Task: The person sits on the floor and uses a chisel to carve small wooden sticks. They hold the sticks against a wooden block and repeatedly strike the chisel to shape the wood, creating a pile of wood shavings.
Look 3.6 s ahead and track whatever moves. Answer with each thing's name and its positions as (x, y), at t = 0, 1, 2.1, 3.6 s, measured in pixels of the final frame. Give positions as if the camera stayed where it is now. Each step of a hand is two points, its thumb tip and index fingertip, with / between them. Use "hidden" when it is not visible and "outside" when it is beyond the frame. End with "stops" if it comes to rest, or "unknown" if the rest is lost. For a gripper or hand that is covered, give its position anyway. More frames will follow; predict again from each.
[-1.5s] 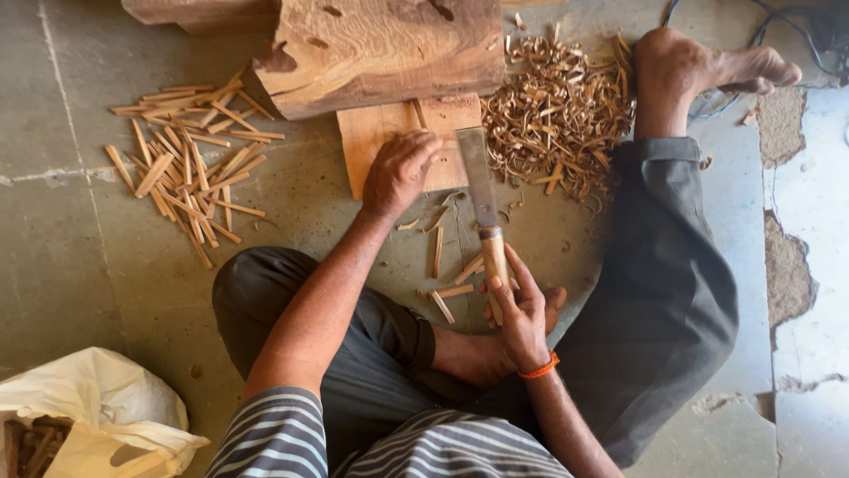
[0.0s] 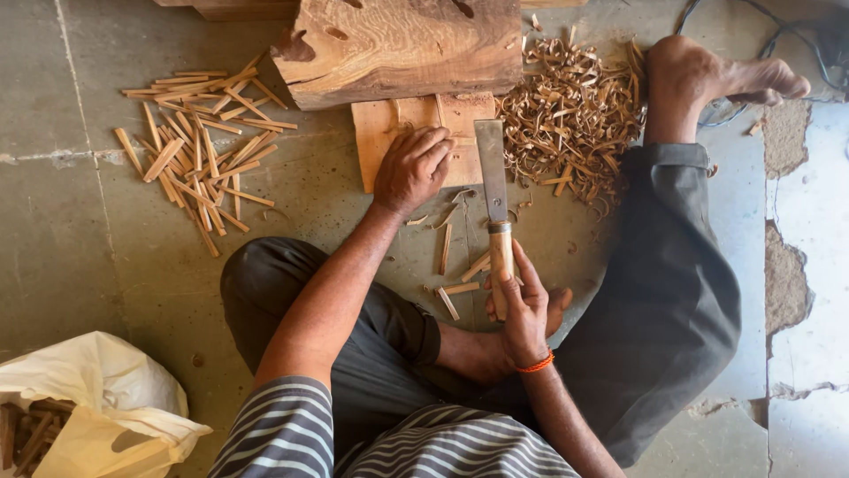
flat chisel with wooden handle: (497, 212) (460, 187) (499, 220) (491, 182)
right hand: (505, 274)/(511, 241) (463, 240)/(476, 212) (501, 277)/(512, 245) (495, 240)/(500, 208)

